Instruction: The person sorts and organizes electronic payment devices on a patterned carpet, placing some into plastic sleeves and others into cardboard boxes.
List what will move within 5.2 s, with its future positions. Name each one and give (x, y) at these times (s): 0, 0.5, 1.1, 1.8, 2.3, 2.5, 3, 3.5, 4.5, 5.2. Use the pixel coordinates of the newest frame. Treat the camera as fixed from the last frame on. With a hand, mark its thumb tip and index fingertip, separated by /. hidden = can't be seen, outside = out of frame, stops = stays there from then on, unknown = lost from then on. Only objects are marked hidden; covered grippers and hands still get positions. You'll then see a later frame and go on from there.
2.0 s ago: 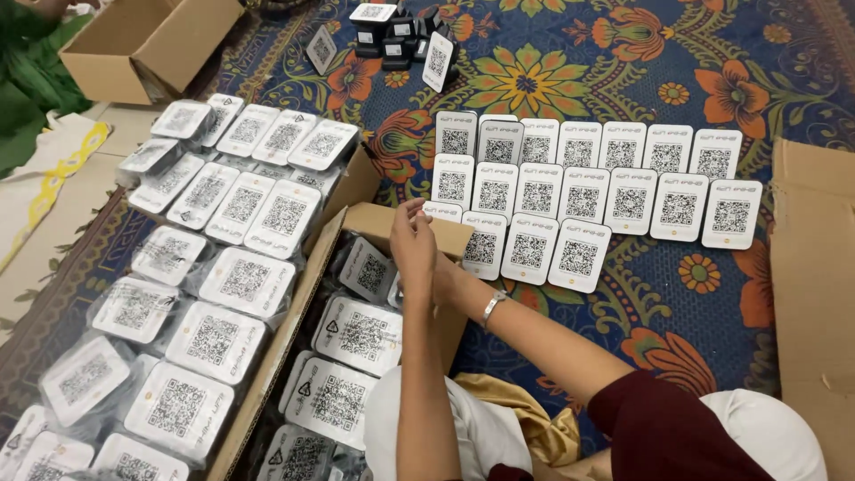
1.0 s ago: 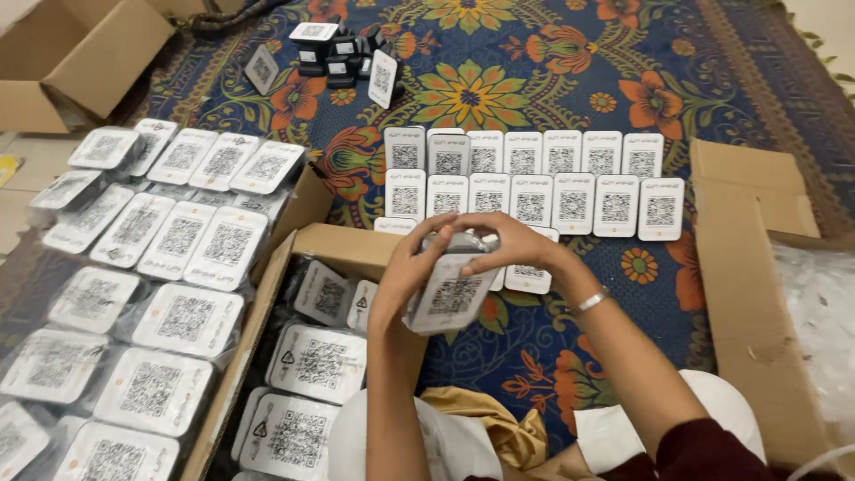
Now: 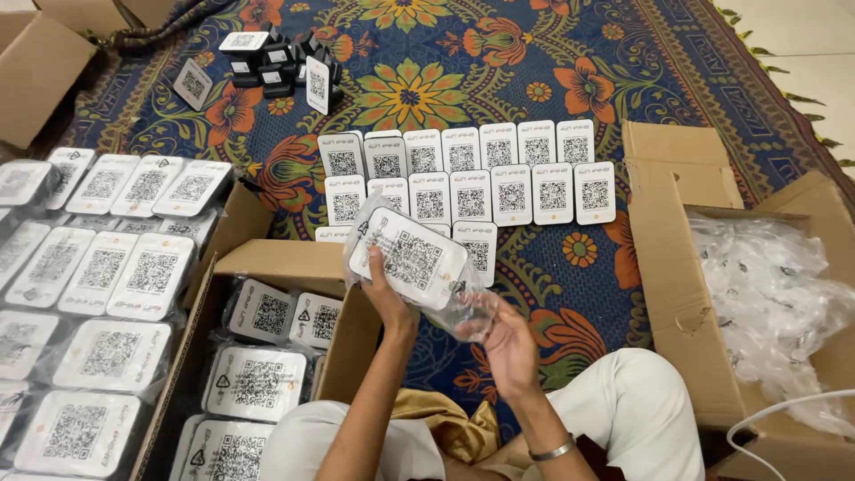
white QR payment device: (409, 258) (454, 289) (528, 304) (512, 256) stops
clear plastic sleeve: (427, 277) (456, 288) (427, 281) (446, 294) (451, 269) (466, 269) (581, 248) (685, 304) hidden hidden
left hand: (374, 251)/(375, 238) (420, 252)/(431, 253) (376, 254)/(383, 243) (396, 258)/(404, 251) (426, 278)/(424, 253) (453, 283)/(462, 273) (550, 258)/(565, 257) (690, 327)/(694, 294) (583, 315)/(587, 282) (303, 326)/(290, 330)
right hand: (502, 310)/(475, 301) (476, 301)/(471, 283) (539, 308)/(518, 304) (521, 265)/(519, 255) (449, 298)/(477, 249) (472, 271)/(479, 252) (602, 279)/(591, 254) (678, 306)/(674, 292) (615, 323)/(606, 297) (312, 366)/(313, 357)

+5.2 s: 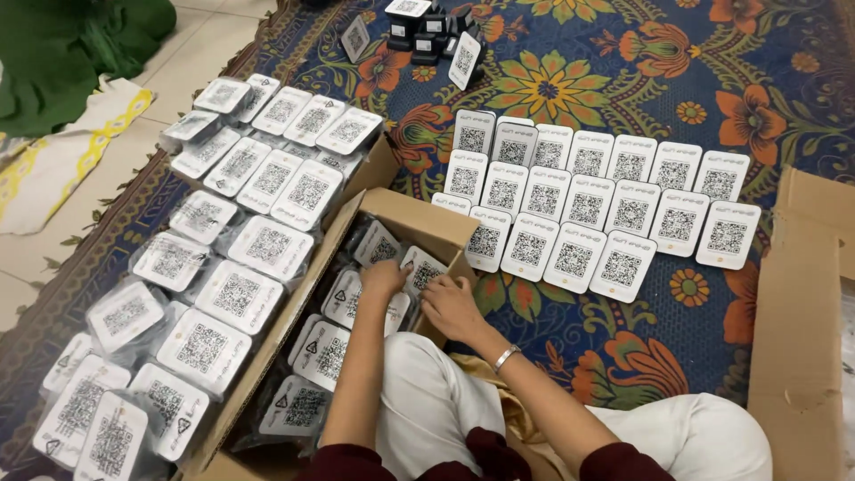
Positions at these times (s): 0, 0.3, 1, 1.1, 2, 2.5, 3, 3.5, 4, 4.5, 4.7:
white QR payment device: (350, 302) (386, 302) (525, 268) (569, 280) (530, 246) (534, 254) (547, 262) (571, 312) (604, 351) (688, 298) (673, 290)
clear plastic sleeve: (350, 302) (386, 302) (523, 263) (567, 275) (551, 270) (562, 276) (559, 272) (571, 292) (528, 276) (561, 312) (570, 312)
left hand: (411, 269)/(397, 269) (357, 262)/(351, 256) (503, 214)/(503, 201) (543, 232)/(544, 210) (497, 219)/(502, 212) (493, 225)/(510, 218) (502, 230)/(518, 222) (560, 257)/(564, 258) (488, 242)/(498, 243) (522, 274)/(529, 258) (530, 274)/(538, 258)
right hand: (422, 302)/(422, 297) (386, 298)/(404, 289) (568, 263)/(549, 252) (611, 283)/(587, 267) (640, 312)/(632, 308) (604, 315)/(644, 280) (593, 312)/(598, 292) (576, 333)/(573, 325) (619, 357)/(609, 348) (691, 315)/(696, 303) (683, 304)/(682, 293)

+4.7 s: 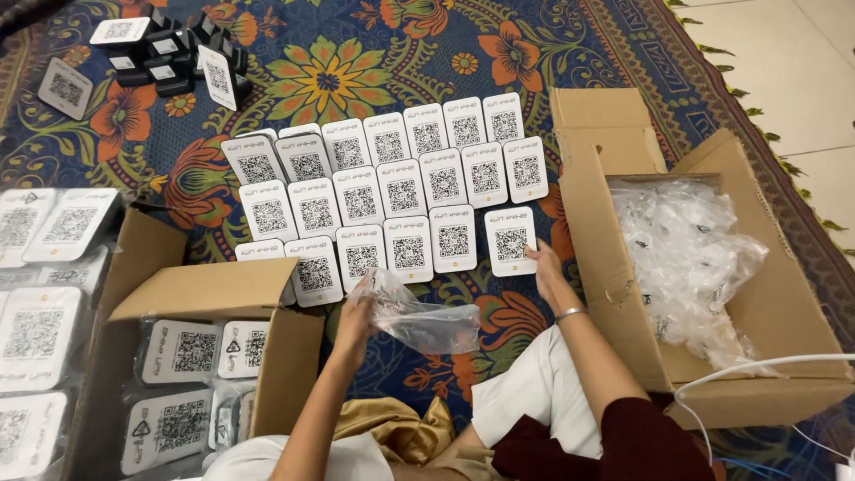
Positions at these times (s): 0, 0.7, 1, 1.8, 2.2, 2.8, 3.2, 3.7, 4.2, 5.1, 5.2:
white QR payment device: (510, 240) (494, 233) stops
white QR payment device: (230, 416) (230, 416) (230, 416) (230, 416) (230, 416) (230, 416) (230, 416) (230, 416) (230, 416) (214, 433) (215, 435)
clear plastic sleeve: (422, 318) (425, 322) (415, 304) (456, 316) (615, 255) (625, 295) (637, 311) hidden hidden hidden hidden
clear plastic sleeve: (230, 416) (230, 416) (230, 416) (230, 416) (230, 416) (230, 416) (230, 416) (230, 416) (230, 416) (214, 433) (215, 435)
left hand: (371, 297)/(375, 274) (376, 296)/(379, 276) (364, 290)/(366, 270) (438, 308)/(444, 286) (592, 270)/(584, 257) (630, 318)/(636, 289) (623, 313)/(620, 289) (527, 293)/(531, 266) (207, 341)/(183, 331) (258, 393)/(250, 380) (269, 395)/(251, 378)
right hand: (524, 247)/(521, 236) (507, 237)/(511, 230) (462, 270)/(459, 259) (459, 310)/(437, 294) (643, 283)/(630, 247) (606, 307)/(602, 287) (630, 320)/(618, 294) (562, 286)/(555, 267) (249, 412)/(237, 400) (250, 410)/(234, 369) (250, 412)/(233, 372)

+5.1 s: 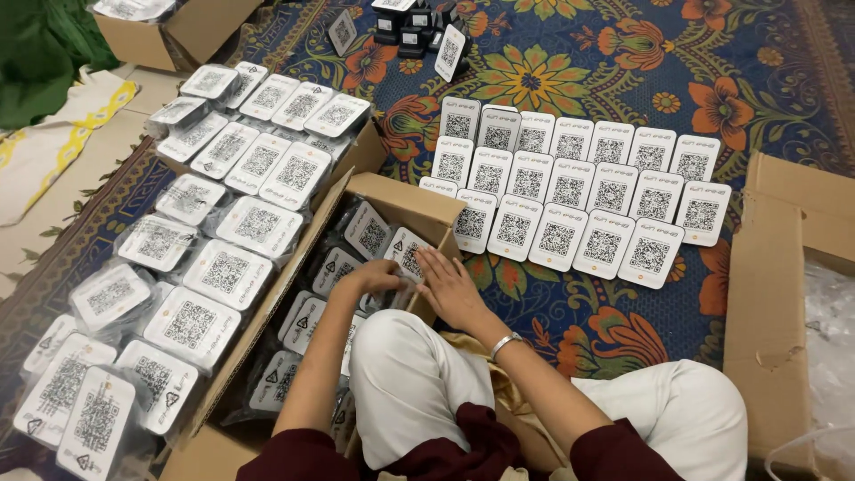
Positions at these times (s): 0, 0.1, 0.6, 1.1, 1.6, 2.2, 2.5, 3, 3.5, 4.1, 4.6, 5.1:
white QR payment device: (381, 294) (380, 296) (390, 275) (547, 269) (566, 287) (555, 276) (556, 275) (563, 296) (574, 293) (581, 308) (587, 313) (621, 308)
clear plastic sleeve: (381, 294) (380, 296) (390, 275) (545, 269) (579, 295) (577, 296) (580, 295) (564, 303) (567, 304) (509, 256) (550, 275) (540, 293)
left hand: (405, 288)/(397, 279) (412, 293)/(398, 278) (383, 249)/(378, 245) (515, 231)/(512, 230) (534, 255)/(535, 263) (522, 245)/(527, 251) (525, 244)/(532, 253) (540, 255)/(542, 268) (531, 264)/(531, 256) (485, 229)/(487, 222) (555, 274)/(549, 268) (510, 276)/(520, 278)
right hand: (418, 286)/(417, 253) (418, 288)/(417, 254) (417, 292)/(415, 259) (612, 295)/(577, 283) (627, 312)/(621, 306) (635, 314)/(593, 327) (643, 324)/(619, 303) (592, 325)/(578, 315) (588, 326)/(586, 314) (598, 321)/(593, 311) (608, 321)/(598, 314) (642, 330)/(628, 315)

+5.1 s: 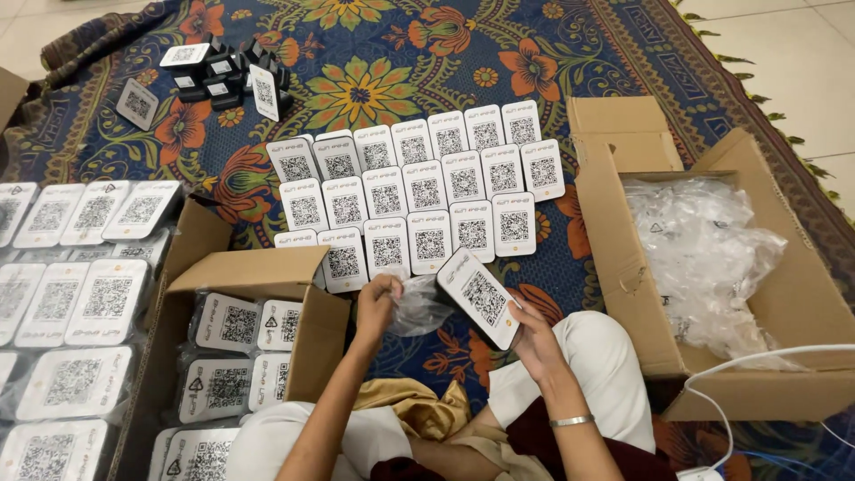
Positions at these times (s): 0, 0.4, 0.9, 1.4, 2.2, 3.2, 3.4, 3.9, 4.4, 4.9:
white QR payment device: (481, 297) (533, 273) (533, 228) (524, 222) stops
white QR payment device: (228, 323) (228, 323) (228, 323) (228, 323) (228, 323) (228, 323) (228, 323) (228, 323) (223, 304) (199, 287)
clear plastic sleeve: (417, 306) (471, 296) (511, 292) (515, 288) (580, 228) (637, 325) (650, 320) hidden hidden hidden
clear plastic sleeve: (228, 323) (228, 323) (228, 323) (228, 323) (228, 323) (228, 323) (228, 323) (228, 323) (223, 304) (202, 283)
left hand: (387, 299)/(396, 297) (460, 293)/(451, 288) (492, 285)/(489, 279) (498, 283)/(493, 276) (557, 234)/(554, 227) (611, 312)/(603, 298) (620, 308)/(622, 298) (317, 282)/(312, 265) (236, 301)/(199, 294) (234, 280)/(201, 275)
right hand: (513, 304)/(500, 293) (539, 295)/(535, 275) (548, 233)/(543, 230) (542, 218)/(534, 213) (586, 234)/(583, 214) (644, 328)/(620, 310) (643, 295)/(627, 283) (328, 310)/(318, 300) (268, 358)/(275, 350) (270, 365)/(276, 358)

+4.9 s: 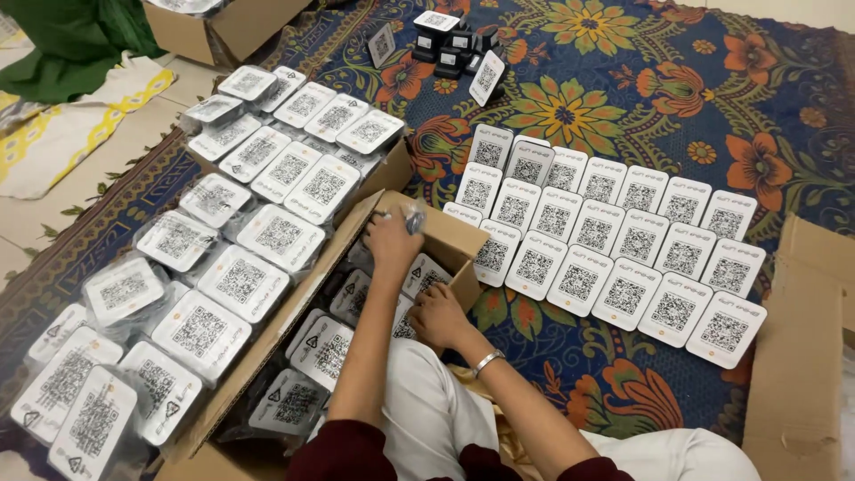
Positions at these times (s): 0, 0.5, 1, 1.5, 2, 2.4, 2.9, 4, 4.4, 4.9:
white QR payment device: (401, 224) (536, 226) (578, 284) (577, 291) (573, 350) (603, 336) (616, 282) (556, 179) (568, 176) (568, 176)
clear plastic sleeve: (405, 222) (568, 232) (618, 302) (623, 313) (588, 371) (544, 268) (531, 270) (525, 262) (528, 308) (630, 348)
left hand: (419, 231)/(395, 212) (496, 214)/(518, 218) (537, 247)/(549, 258) (537, 251)/(548, 263) (546, 284)/(541, 307) (517, 243)/(516, 225) (495, 242)/(496, 257) (496, 249)/(496, 253) (500, 271)/(494, 263) (611, 351)/(610, 333)
right hand: (412, 321)/(415, 317) (580, 327)/(568, 317) (653, 338)/(655, 345) (708, 348)/(673, 328) (590, 358)/(580, 351) (625, 348)/(606, 341) (639, 289)/(614, 282) (576, 193)/(586, 177) (520, 311)/(526, 266) (624, 339)/(622, 322)

